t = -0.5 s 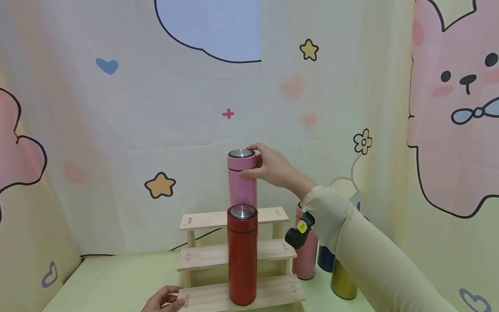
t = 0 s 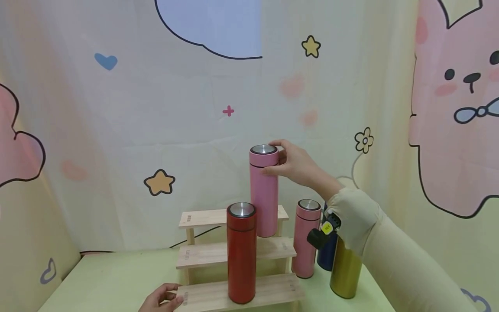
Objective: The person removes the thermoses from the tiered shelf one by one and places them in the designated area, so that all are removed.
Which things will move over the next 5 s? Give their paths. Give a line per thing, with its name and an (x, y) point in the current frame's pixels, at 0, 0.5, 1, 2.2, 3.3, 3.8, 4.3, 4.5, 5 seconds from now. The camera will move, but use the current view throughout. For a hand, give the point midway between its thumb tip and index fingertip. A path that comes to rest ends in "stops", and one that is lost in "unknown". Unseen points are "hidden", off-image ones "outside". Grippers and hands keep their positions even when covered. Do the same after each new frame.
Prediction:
pink thermos: (264, 192) (283, 194) (307, 209) (321, 254) stops
right hand: (266, 158) (287, 161) (310, 175) (320, 224) (321, 223) (322, 213) (313, 194) (304, 193) (278, 198)

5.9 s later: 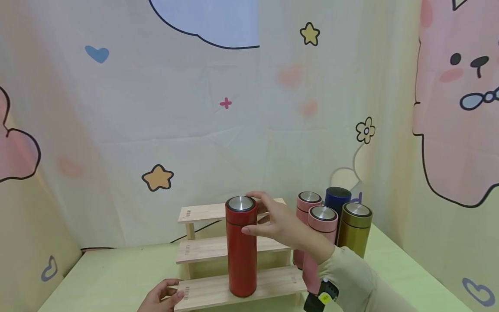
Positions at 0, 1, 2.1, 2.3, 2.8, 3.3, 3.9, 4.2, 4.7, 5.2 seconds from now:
red thermos: (242, 247) (244, 248) (279, 247) (285, 246) (305, 252) (323, 261) (339, 271) (342, 271) stops
right hand: (247, 207) (248, 210) (280, 206) (286, 206) (305, 211) (321, 218) (337, 230) (341, 231) (346, 232) (348, 232)

